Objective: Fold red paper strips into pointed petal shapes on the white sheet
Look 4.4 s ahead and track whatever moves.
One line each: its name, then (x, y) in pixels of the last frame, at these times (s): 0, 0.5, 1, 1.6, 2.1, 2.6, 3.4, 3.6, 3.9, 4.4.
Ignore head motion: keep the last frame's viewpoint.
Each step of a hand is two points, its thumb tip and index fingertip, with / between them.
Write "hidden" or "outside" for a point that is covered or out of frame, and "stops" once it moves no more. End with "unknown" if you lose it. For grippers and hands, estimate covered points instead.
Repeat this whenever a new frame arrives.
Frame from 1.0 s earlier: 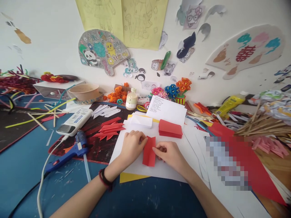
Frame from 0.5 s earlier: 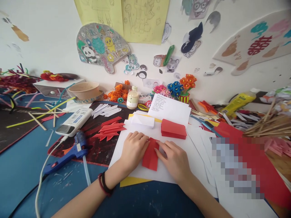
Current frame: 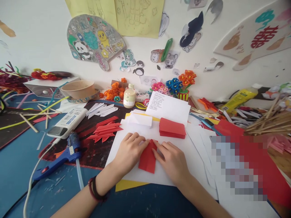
red paper strip: (148, 157) (148, 157) (148, 157) (149, 158) (149, 158) (149, 157) (148, 157) (148, 157) (148, 157) (157, 163)
left hand: (144, 144)/(150, 141) (146, 146)/(147, 145) (148, 145)/(148, 147) (150, 149)/(146, 154) (149, 148)/(147, 151) (148, 148)/(146, 151) (144, 145)/(147, 146) (147, 146)/(142, 149) (146, 146)/(141, 151) (149, 148)/(148, 150)
right hand: (157, 148)/(154, 141) (156, 147)/(153, 140) (156, 147)/(153, 139) (157, 148)/(154, 139) (157, 148)/(152, 140) (157, 148)/(152, 140) (158, 148)/(152, 139) (158, 148)/(152, 140) (159, 145)/(156, 140) (159, 143)/(160, 147)

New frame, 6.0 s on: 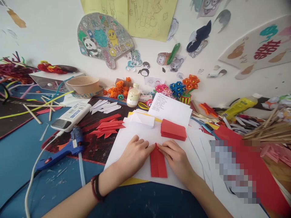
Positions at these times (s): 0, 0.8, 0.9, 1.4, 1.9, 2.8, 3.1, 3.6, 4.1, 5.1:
red paper strip: (158, 162) (158, 162) (158, 161) (157, 162) (157, 163) (158, 163) (160, 163) (160, 163) (158, 168) (155, 141)
left hand: (150, 149)/(155, 145) (150, 149)/(155, 146) (150, 149)/(155, 146) (150, 149)/(155, 147) (151, 150)/(155, 147) (151, 148)/(154, 149) (155, 147)/(152, 145) (155, 148)/(152, 142) (156, 148)/(156, 149) (151, 134)/(150, 137)
right hand: (163, 148)/(156, 149) (161, 149)/(157, 152) (161, 149)/(158, 153) (162, 151)/(156, 144) (159, 149)/(156, 143) (166, 150)/(168, 161) (163, 148)/(166, 154) (161, 148)/(161, 147) (159, 152)/(160, 153) (160, 153)/(161, 160)

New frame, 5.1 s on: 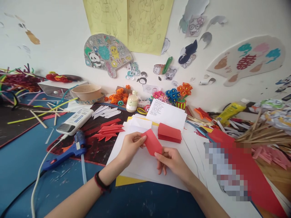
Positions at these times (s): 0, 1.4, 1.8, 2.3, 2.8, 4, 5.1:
red paper strip: (152, 142) (154, 162) stops
left hand: (148, 135)/(147, 139) (152, 152)/(152, 153) (153, 154)/(151, 158) (152, 151)/(150, 155) (151, 150)/(149, 155) (152, 152)/(150, 154) (148, 151)/(148, 154)
right hand: (156, 153)/(157, 160) (158, 151)/(159, 149) (158, 152)/(157, 147) stops

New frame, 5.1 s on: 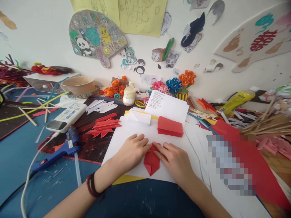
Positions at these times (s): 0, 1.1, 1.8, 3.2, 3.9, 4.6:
left hand: (146, 148)/(147, 151) (148, 151)/(148, 151) (148, 151)/(150, 149) (148, 150)/(150, 149) (148, 149)/(152, 144) (147, 151)/(152, 146)
right hand: (157, 150)/(154, 143) (160, 145)/(156, 143) (159, 146)/(153, 145) (160, 147)/(152, 144) (159, 148)/(152, 145) (159, 150)/(158, 154)

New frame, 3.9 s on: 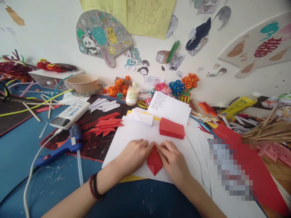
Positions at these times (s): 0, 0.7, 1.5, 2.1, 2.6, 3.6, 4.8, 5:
red paper strip: (155, 159) (155, 160) (157, 162) (157, 163) (155, 148) (156, 148) (155, 151) (156, 151)
left hand: (150, 149)/(154, 145) (149, 152)/(153, 147) (154, 147)/(151, 146) (154, 147)/(152, 148) (150, 144)/(147, 145) (149, 142)/(152, 142) (148, 141)/(149, 147) (148, 141)/(146, 147)
right hand: (160, 149)/(154, 146) (160, 151)/(159, 155) (162, 148)/(162, 149) (158, 148)/(157, 148) (163, 144)/(165, 147) (161, 145)/(162, 145) (165, 146)/(163, 151) (166, 145)/(163, 151)

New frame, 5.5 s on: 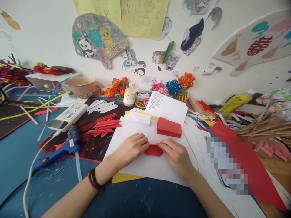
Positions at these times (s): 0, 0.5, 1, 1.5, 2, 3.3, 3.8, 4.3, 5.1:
left hand: (149, 148)/(148, 148) (149, 150)/(151, 150) (149, 149)/(150, 148) (149, 150)/(149, 150) (148, 149)/(149, 149) (148, 151)/(143, 155) (148, 152)/(144, 156) (143, 150)/(145, 154) (138, 147)/(139, 152)
right hand: (166, 147)/(156, 145) (165, 148)/(156, 149) (163, 149)/(157, 146) (160, 149)/(158, 150) (159, 149)/(156, 149) (159, 151)/(158, 155) (161, 150)/(157, 151) (163, 150)/(158, 147) (171, 153)/(160, 147)

